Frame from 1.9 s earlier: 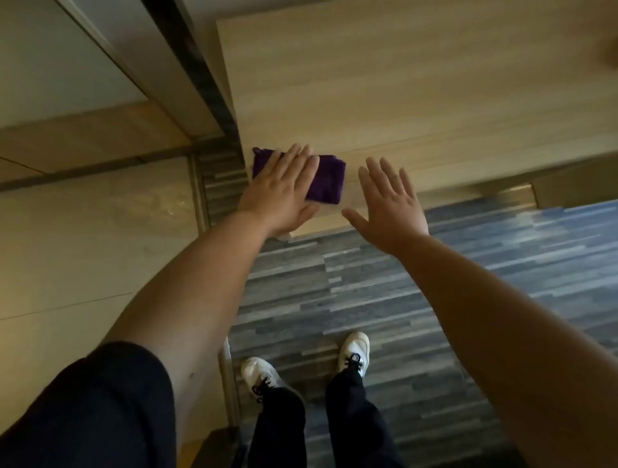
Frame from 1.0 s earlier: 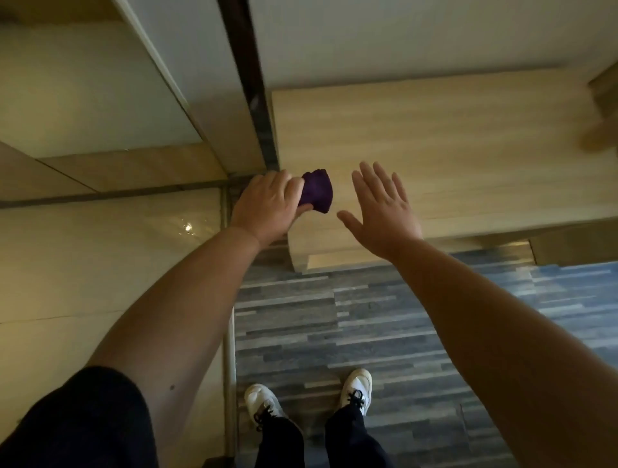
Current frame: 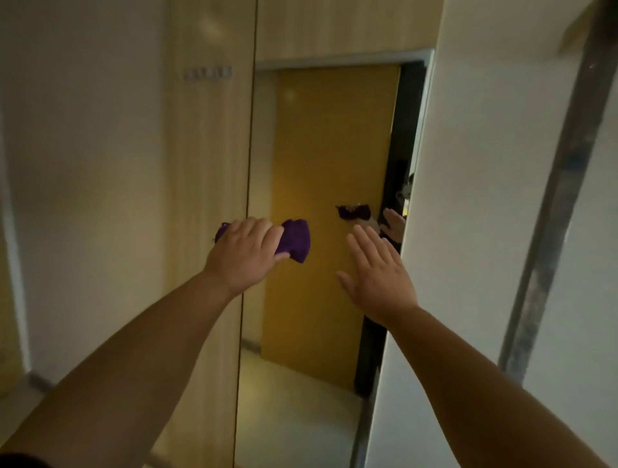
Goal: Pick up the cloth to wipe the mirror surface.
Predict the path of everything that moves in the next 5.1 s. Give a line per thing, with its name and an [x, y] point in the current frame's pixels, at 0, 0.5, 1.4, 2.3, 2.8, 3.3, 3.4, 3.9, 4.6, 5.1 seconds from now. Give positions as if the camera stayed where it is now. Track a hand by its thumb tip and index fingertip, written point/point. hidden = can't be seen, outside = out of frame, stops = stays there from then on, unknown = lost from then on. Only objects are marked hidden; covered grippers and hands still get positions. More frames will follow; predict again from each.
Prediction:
purple cloth: [266, 239] [272, 176] [264, 131] [274, 137] [271, 185] [294, 80] [306, 72] [308, 107] [295, 187] [327, 83]
left hand: [286, 250]/[269, 231] [288, 184]/[273, 169] [273, 134]/[265, 121] [284, 145]/[283, 122] [280, 192]/[280, 174] [301, 86]/[297, 70] [315, 75]/[310, 57] [319, 113]/[318, 88] [306, 193]/[306, 176] [337, 87]/[335, 69]
right hand: [337, 268]/[351, 236] [325, 189]/[336, 160] [314, 141]/[330, 118] [318, 143]/[333, 120] [334, 135]/[347, 116] [353, 141]/[366, 120] [353, 141]/[366, 121] [353, 140]/[364, 120] [366, 137]/[381, 120] [371, 140]/[386, 120]

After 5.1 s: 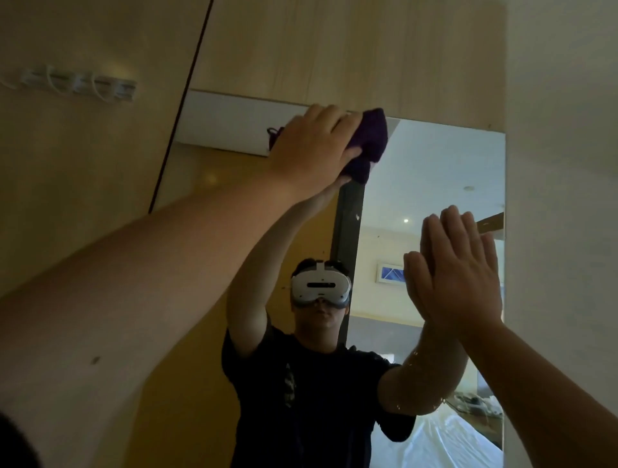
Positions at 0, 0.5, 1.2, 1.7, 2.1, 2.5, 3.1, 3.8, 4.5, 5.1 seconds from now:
purple cloth: [332, 140] [331, 180] [293, 376] [373, 144] [393, 174] [346, 334] [382, 270] [450, 190] [430, 409] [272, 401]
left hand: [356, 147]/[350, 119] [362, 192]/[358, 152] [320, 393]/[325, 350] [394, 153]/[384, 127] [425, 187]/[418, 152] [378, 357]/[375, 307] [408, 283]/[401, 247] [486, 207]/[481, 169] [456, 433]/[468, 392] [298, 415]/[304, 371]
right hand: [416, 251]/[432, 218] [416, 251]/[432, 218] [460, 258]/[477, 225] [456, 267]/[474, 230] [461, 267]/[475, 231] [461, 267]/[475, 230] [490, 274]/[498, 239] [515, 287]/[525, 255] [529, 292]/[538, 261] [400, 389]/[407, 349]

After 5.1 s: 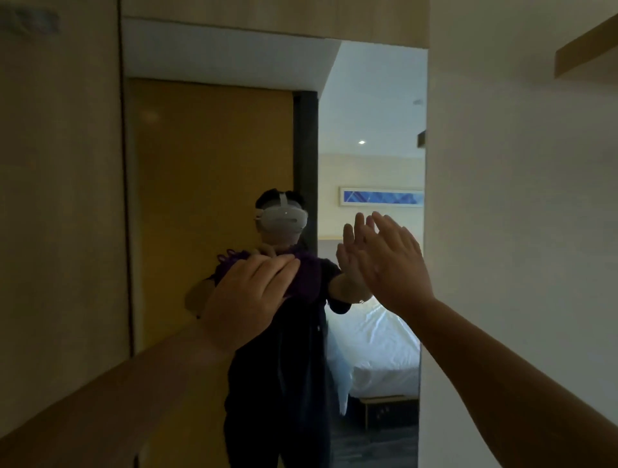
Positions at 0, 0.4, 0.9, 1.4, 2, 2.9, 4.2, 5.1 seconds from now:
purple cloth: [271, 277] [163, 305] [136, 272] [172, 252] [171, 394] [232, 276] [288, 211] [293, 369]
left hand: [291, 282]/[290, 255] [186, 310]/[183, 277] [165, 276]/[154, 247] [204, 264]/[197, 226] [182, 395]/[201, 374] [259, 288]/[255, 254] [315, 226]/[311, 191] [304, 364]/[318, 348]
right hand: [357, 256]/[361, 232] [264, 293]/[268, 265] [257, 309]/[270, 273] [259, 309]/[271, 272] [263, 306]/[272, 271] [315, 288]/[325, 256] [362, 293]/[372, 261] [384, 300]/[398, 268]

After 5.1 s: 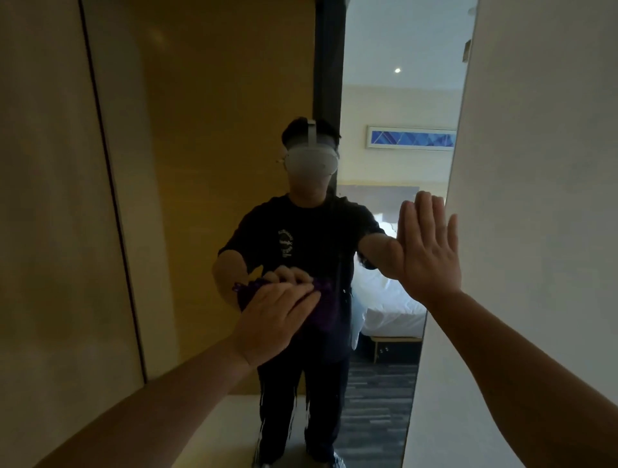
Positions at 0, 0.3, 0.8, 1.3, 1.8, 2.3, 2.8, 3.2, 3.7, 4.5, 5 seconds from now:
purple cloth: [287, 305] [324, 120] [323, 214] [324, 338] [384, 122] [391, 240] [380, 351] [278, 364] [162, 365] [170, 389] [175, 328]
left hand: [299, 300]/[313, 286] [341, 131]/[344, 98] [354, 230]/[353, 194] [335, 340]/[354, 330] [403, 134]/[410, 103] [416, 256]/[427, 224] [394, 362]/[409, 345] [289, 361]/[308, 346] [176, 363]/[188, 342] [185, 394]/[184, 367] [193, 334]/[192, 308]
right hand: [391, 240]/[411, 204] [389, 240]/[412, 202] [392, 237]/[413, 202] [412, 235]/[418, 202] [448, 245]/[465, 210] [444, 246]/[468, 211] [448, 246]/[464, 211] [389, 296]/[396, 255] [279, 355]/[288, 313] [258, 387]/[274, 355] [256, 394]/[276, 354]

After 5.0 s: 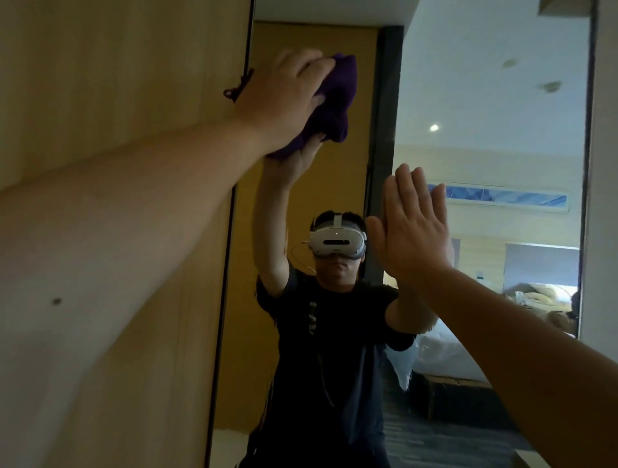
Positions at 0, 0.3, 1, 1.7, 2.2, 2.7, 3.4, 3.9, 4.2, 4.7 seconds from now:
purple cloth: [297, 89] [292, 147] [253, 368] [347, 76] [309, 309] [306, 341] [406, 155] [383, 338] [379, 357] [492, 110]
left hand: [319, 92]/[325, 57] [318, 163]/[318, 122] [276, 383]/[285, 350] [365, 88]/[366, 55] [332, 327]/[337, 288] [324, 343]/[335, 321] [433, 170]/[431, 135] [410, 362]/[418, 322] [394, 373]/[410, 340] [518, 118]/[523, 80]
right hand: [371, 211]/[395, 174] [370, 213]/[393, 175] [385, 220]/[405, 181] [420, 248]/[443, 209] [421, 251]/[441, 211] [491, 246]/[514, 207] [493, 249]/[508, 212] [516, 298]/[536, 258] [526, 321]/[548, 283] [522, 324]/[541, 285]

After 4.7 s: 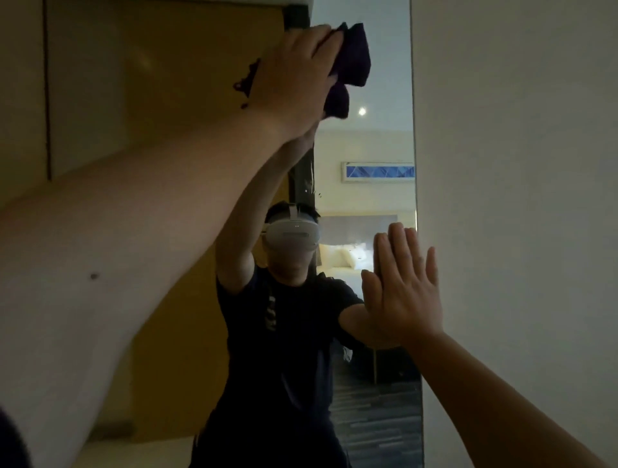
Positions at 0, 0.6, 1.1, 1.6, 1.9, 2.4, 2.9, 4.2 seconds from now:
purple cloth: [310, 66] [310, 272] [320, 323] [358, 81] [367, 161] [381, 390] [251, 425] [104, 467]
left hand: [332, 72]/[332, 34] [335, 287]/[338, 248] [330, 332]/[347, 306] [382, 87]/[378, 51] [394, 175]/[392, 139] [399, 409]/[415, 377] [267, 421]/[282, 396] outside/[135, 439]
right hand: [370, 272]/[385, 234] [379, 266]/[386, 233] [437, 241]/[455, 214] [438, 246]/[455, 215] [437, 248]/[455, 216] [438, 250]/[452, 218] [343, 345]/[360, 297] [208, 419]/[212, 374]

